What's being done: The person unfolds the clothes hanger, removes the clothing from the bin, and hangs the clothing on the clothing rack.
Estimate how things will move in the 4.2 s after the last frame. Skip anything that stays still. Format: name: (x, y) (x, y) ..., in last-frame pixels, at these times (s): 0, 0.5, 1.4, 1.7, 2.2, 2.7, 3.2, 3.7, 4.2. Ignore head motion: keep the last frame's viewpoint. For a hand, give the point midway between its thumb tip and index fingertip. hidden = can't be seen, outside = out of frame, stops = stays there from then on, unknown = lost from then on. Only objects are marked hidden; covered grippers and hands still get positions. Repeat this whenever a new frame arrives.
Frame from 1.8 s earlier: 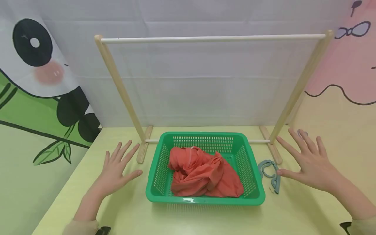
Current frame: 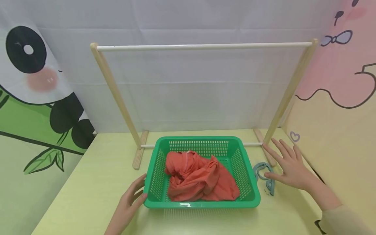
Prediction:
blue folding clothes hanger: (264, 170) (264, 170) (264, 170) (263, 170) (263, 171) (263, 171) (267, 175) (268, 176) (273, 181)
right hand: (258, 160) (258, 161) (253, 169) (253, 170) (253, 171) (253, 172) (258, 177) (260, 179) (263, 182)

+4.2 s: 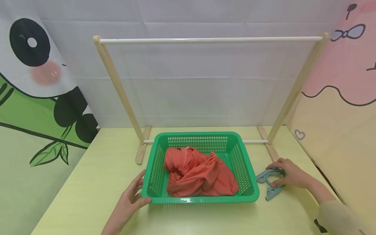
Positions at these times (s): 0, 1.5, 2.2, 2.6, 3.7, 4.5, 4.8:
blue folding clothes hanger: (273, 176) (279, 185) (281, 170) (279, 146) (240, 132) (230, 136) (227, 136)
right hand: (262, 177) (267, 176) (272, 163) (274, 139) (243, 125) (237, 130) (234, 130)

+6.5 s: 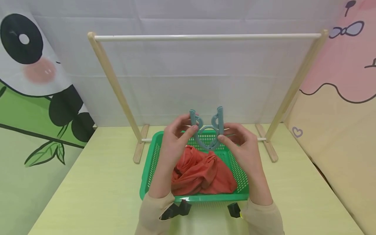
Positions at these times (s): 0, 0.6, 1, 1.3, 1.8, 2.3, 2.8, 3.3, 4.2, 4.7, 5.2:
blue folding clothes hanger: (208, 141) (207, 142) (206, 144) (206, 145) (207, 147) (207, 139) (210, 135) (208, 130) (202, 124) (204, 127) (205, 128)
left hand: (192, 122) (190, 126) (191, 126) (189, 123) (188, 122) (173, 123) (174, 133) (178, 139) (173, 138) stops
right hand: (215, 132) (215, 125) (214, 120) (212, 120) (215, 121) (232, 117) (242, 115) (245, 116) (230, 128) (227, 137) (225, 137)

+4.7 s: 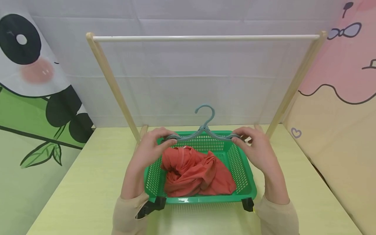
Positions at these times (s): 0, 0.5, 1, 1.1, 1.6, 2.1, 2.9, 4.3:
blue folding clothes hanger: (204, 128) (205, 129) (200, 127) (201, 127) (203, 132) (200, 133) (197, 131) (191, 122)
left hand: (173, 140) (173, 140) (174, 142) (174, 142) (174, 144) (172, 143) (168, 142) (165, 137)
right hand: (226, 138) (225, 138) (233, 126) (233, 126) (226, 119) (232, 116) (237, 130) (244, 130)

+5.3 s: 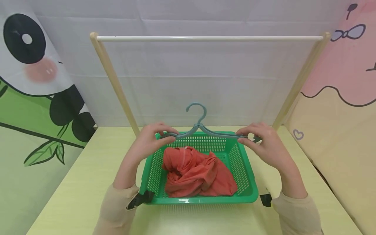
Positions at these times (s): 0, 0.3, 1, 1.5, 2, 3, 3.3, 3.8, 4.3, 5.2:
blue folding clothes hanger: (199, 125) (200, 124) (204, 121) (206, 126) (203, 134) (210, 128) (207, 132) (206, 132) (206, 130) (212, 128)
left hand: (172, 137) (172, 137) (153, 125) (150, 126) (140, 129) (133, 130) (144, 135) (150, 139) (152, 142) (157, 141)
right hand: (232, 138) (233, 138) (238, 136) (239, 142) (238, 148) (243, 147) (241, 149) (241, 148) (239, 147) (230, 144)

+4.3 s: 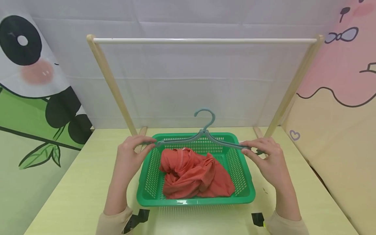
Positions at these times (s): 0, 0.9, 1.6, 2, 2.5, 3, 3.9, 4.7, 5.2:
blue folding clothes hanger: (204, 131) (209, 129) (213, 130) (213, 131) (216, 132) (228, 125) (235, 114) (233, 103) (230, 102)
left hand: (150, 143) (154, 142) (158, 142) (158, 143) (159, 143) (169, 139) (172, 148) (173, 143) (174, 146)
right hand: (236, 148) (228, 145) (223, 143) (223, 143) (225, 144) (236, 139) (242, 129) (239, 118) (236, 116)

